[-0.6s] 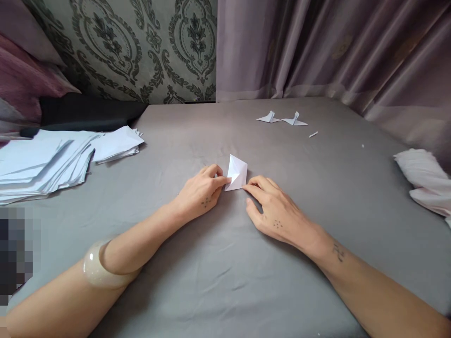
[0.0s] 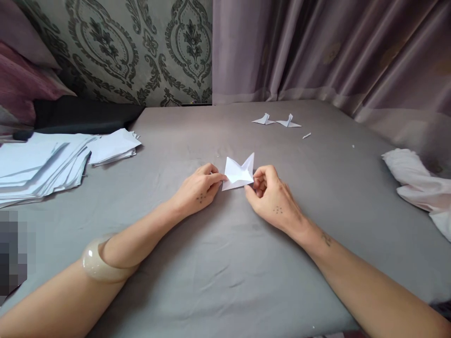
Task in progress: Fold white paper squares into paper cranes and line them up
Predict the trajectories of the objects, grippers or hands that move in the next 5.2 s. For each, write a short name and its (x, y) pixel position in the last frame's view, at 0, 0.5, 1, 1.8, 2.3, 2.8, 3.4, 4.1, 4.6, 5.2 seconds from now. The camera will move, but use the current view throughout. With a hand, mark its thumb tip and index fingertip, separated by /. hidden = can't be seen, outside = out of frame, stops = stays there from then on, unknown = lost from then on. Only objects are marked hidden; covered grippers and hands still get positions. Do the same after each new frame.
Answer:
partly folded white paper: (239, 174) (238, 174) (228, 175) (224, 177) (225, 176) (227, 176) stops
left hand: (219, 183)/(228, 181) (216, 182)/(232, 180) (221, 189)/(225, 198) (232, 194)/(227, 201) (230, 190)/(228, 197) (230, 188)/(226, 196) (230, 187)/(225, 197) (225, 187)/(225, 193) stops
right hand: (248, 188)/(252, 175) (257, 183)/(250, 183) (247, 192)/(239, 188) (243, 197)/(240, 200) (244, 194)/(242, 199) (245, 192)/(244, 197) (255, 190)/(249, 190) (247, 206)/(233, 201) (241, 207)/(231, 196) (234, 209)/(231, 195)

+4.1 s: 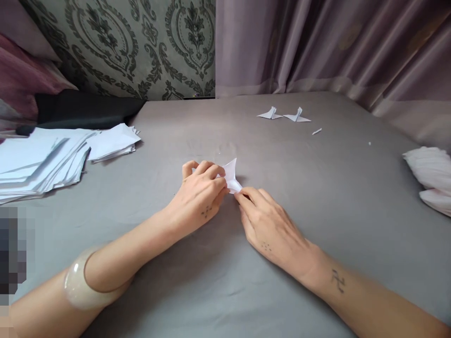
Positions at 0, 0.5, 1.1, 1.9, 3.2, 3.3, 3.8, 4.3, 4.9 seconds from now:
left hand: (226, 187)/(225, 194) (228, 187)/(222, 195) (226, 188)/(225, 194) (225, 188)/(226, 193) (222, 189)/(224, 195) (221, 188)/(223, 195) (221, 186)/(220, 193) (217, 186)/(216, 188) (232, 198)/(229, 203)
right hand: (249, 208)/(234, 202) (242, 209)/(232, 197) (234, 212)/(232, 195) (243, 200)/(245, 195) (243, 183)/(245, 193) (243, 181)/(247, 193) (245, 178)/(250, 190) (247, 179)/(248, 188) (246, 180)/(243, 186)

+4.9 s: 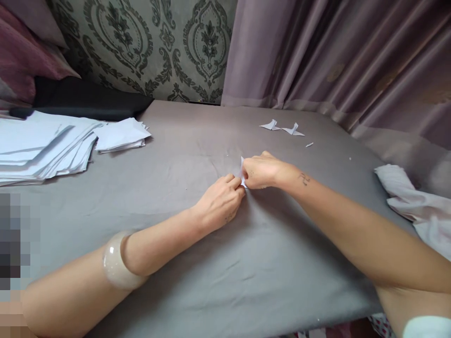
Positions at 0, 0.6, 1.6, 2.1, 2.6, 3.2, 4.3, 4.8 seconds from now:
partly folded white paper: (243, 175) (254, 173) (247, 172) (247, 173) (247, 172) (243, 173) (246, 173) (247, 173)
left hand: (242, 195)/(237, 201) (248, 199)/(240, 199) (254, 206)/(251, 194) (247, 200)/(244, 202) (242, 197)/(244, 197) (223, 166)/(224, 170) (222, 172)/(224, 175) (227, 180)/(237, 176)
right hand: (255, 180)/(251, 185) (273, 181)/(270, 183) (258, 200)/(249, 186) (254, 201)/(248, 186) (263, 199)/(247, 184) (245, 207)/(237, 189) (259, 199)/(252, 195) (262, 184)/(254, 174)

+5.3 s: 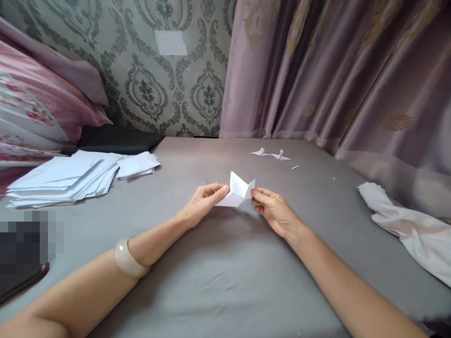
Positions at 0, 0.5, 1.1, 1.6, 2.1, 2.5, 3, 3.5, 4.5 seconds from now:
partly folded white paper: (237, 191) (239, 195) (236, 197) (239, 197) (239, 197) (239, 198) (239, 200) (238, 205) (238, 208)
left hand: (229, 188)/(236, 191) (235, 194)/(232, 197) (232, 191)/(232, 203) (234, 196)/(235, 192) (234, 197)/(234, 195) (235, 198)/(237, 196) (235, 200)/(236, 200) (238, 203)/(239, 204) (238, 205)/(238, 207)
right hand: (252, 191)/(250, 195) (248, 193)/(246, 199) (243, 200)/(243, 192) (248, 197)/(244, 194) (246, 197)/(244, 196) (245, 198)/(244, 198) (247, 201)/(242, 200) (246, 204)/(241, 204) (246, 207)/(242, 208)

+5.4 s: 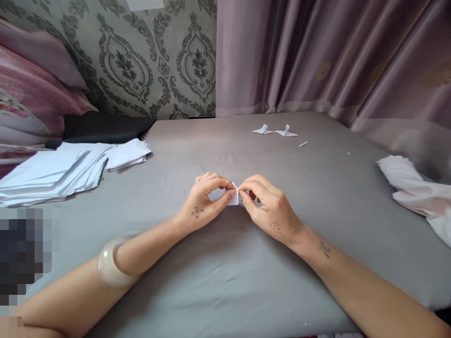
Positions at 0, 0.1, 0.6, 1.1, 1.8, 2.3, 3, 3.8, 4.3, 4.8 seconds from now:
partly folded white paper: (235, 194) (235, 197) (237, 198) (232, 193) (234, 195) (237, 193) (234, 192) (240, 193) (242, 193) (243, 184)
left hand: (234, 191)/(234, 194) (233, 192)/(234, 196) (235, 193)/(239, 191) (231, 184)/(232, 185) (234, 186)/(235, 185) (236, 190)/(236, 182) (234, 186)/(228, 187) (239, 189)/(235, 188) (237, 195)/(239, 186) (240, 191)/(234, 188)
right hand: (246, 193)/(240, 196) (245, 194)/(239, 196) (245, 194)/(237, 197) (233, 198)/(239, 192) (240, 191)/(239, 195) (241, 188)/(239, 187) (238, 187)/(238, 187) (238, 189)/(241, 183) (246, 196)/(239, 197) (247, 189)/(256, 179)

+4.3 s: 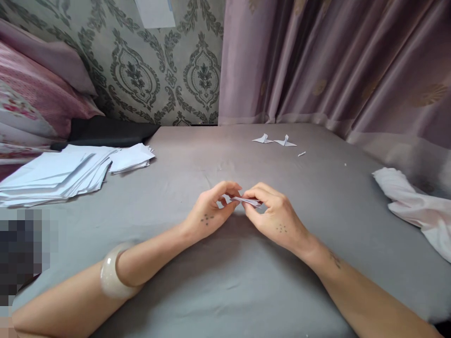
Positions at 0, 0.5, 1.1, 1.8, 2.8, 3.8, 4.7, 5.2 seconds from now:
partly folded white paper: (245, 200) (246, 190) (245, 188) (246, 191) (244, 194) (242, 195) (243, 196) (241, 204)
left hand: (239, 202)/(241, 193) (243, 197)/(237, 195) (240, 197)/(240, 195) (241, 200)/(244, 195) (241, 202)/(245, 199) (241, 201)/(242, 200) (243, 198)/(239, 192) (245, 200)/(241, 209)
right hand: (248, 203)/(241, 204) (249, 196)/(258, 187) (248, 198)/(253, 196) (249, 200)/(252, 200) (248, 203)/(248, 200) (249, 205)/(243, 202) (247, 202)/(246, 203) (250, 189)/(244, 197)

